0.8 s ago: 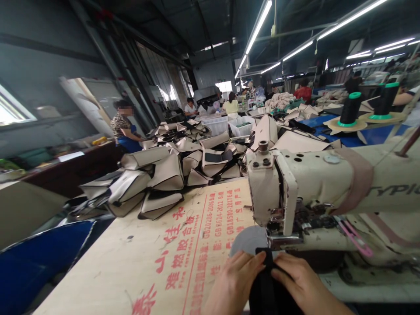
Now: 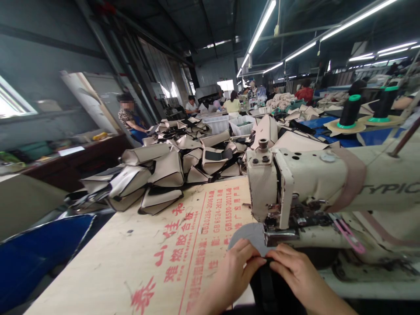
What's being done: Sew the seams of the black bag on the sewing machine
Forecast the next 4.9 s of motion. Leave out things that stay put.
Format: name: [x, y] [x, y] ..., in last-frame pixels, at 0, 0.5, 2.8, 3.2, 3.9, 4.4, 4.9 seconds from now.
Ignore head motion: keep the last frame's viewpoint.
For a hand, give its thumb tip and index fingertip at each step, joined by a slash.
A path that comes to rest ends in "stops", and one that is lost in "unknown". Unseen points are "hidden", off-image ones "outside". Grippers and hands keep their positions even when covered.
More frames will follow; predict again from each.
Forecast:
black bag with buckle strap: [266, 290] [269, 304] [223, 257] [219, 260] [215, 259] [216, 261] [216, 264]
right hand: [271, 263]/[265, 264] [271, 259]/[263, 257] [269, 241]/[259, 243] [267, 242]/[259, 241] [267, 238]/[259, 236] [270, 234]/[259, 240] [269, 234]/[258, 236]

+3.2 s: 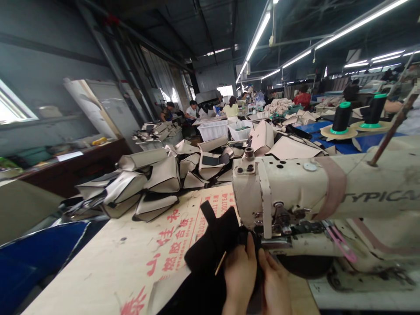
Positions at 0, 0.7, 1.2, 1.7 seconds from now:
left hand: [250, 245]/[248, 249] [248, 238]/[249, 250] stops
right hand: [259, 252]/[252, 251] [259, 248]/[252, 245] [263, 244]/[252, 250] [261, 244]/[251, 246]

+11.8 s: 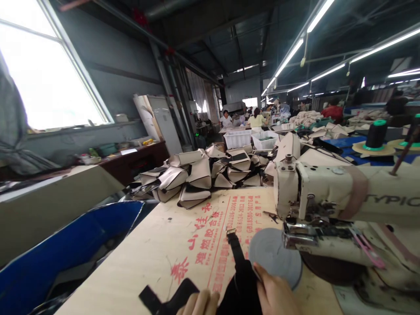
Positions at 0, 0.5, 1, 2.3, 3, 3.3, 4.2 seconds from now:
black bag with buckle strap: [230, 296] [266, 265] [275, 269] [272, 279] [270, 283] [272, 283] [268, 283]
right hand: [263, 287]/[251, 266] [283, 268]/[266, 249] [289, 255]/[273, 239] [282, 281]/[281, 278] [283, 269]/[282, 268] [284, 262]/[283, 266] [284, 252]/[284, 261]

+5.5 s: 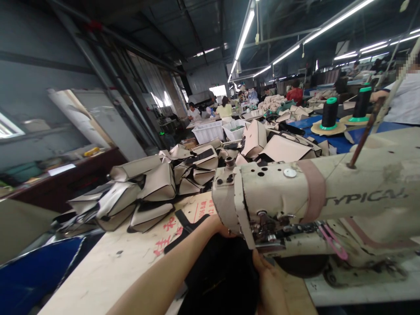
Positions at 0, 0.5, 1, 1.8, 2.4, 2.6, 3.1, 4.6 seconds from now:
black bag with buckle strap: [222, 276] [214, 270] [200, 292] [210, 293] [209, 294] [208, 295] [208, 288] [205, 289]
right hand: [253, 254]/[252, 255] [256, 248]/[247, 251] [259, 258]/[247, 256] [253, 255]/[249, 257] [254, 252]/[248, 250] [254, 251]/[249, 254] [254, 250]/[251, 264] [252, 248]/[248, 259]

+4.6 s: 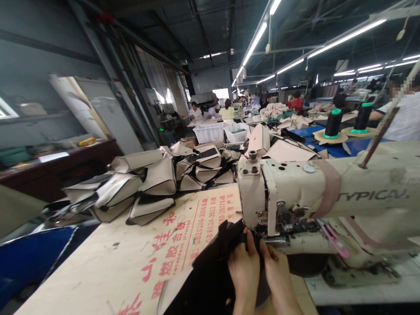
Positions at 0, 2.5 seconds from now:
right hand: [260, 240]/[255, 252] [261, 252]/[263, 266]

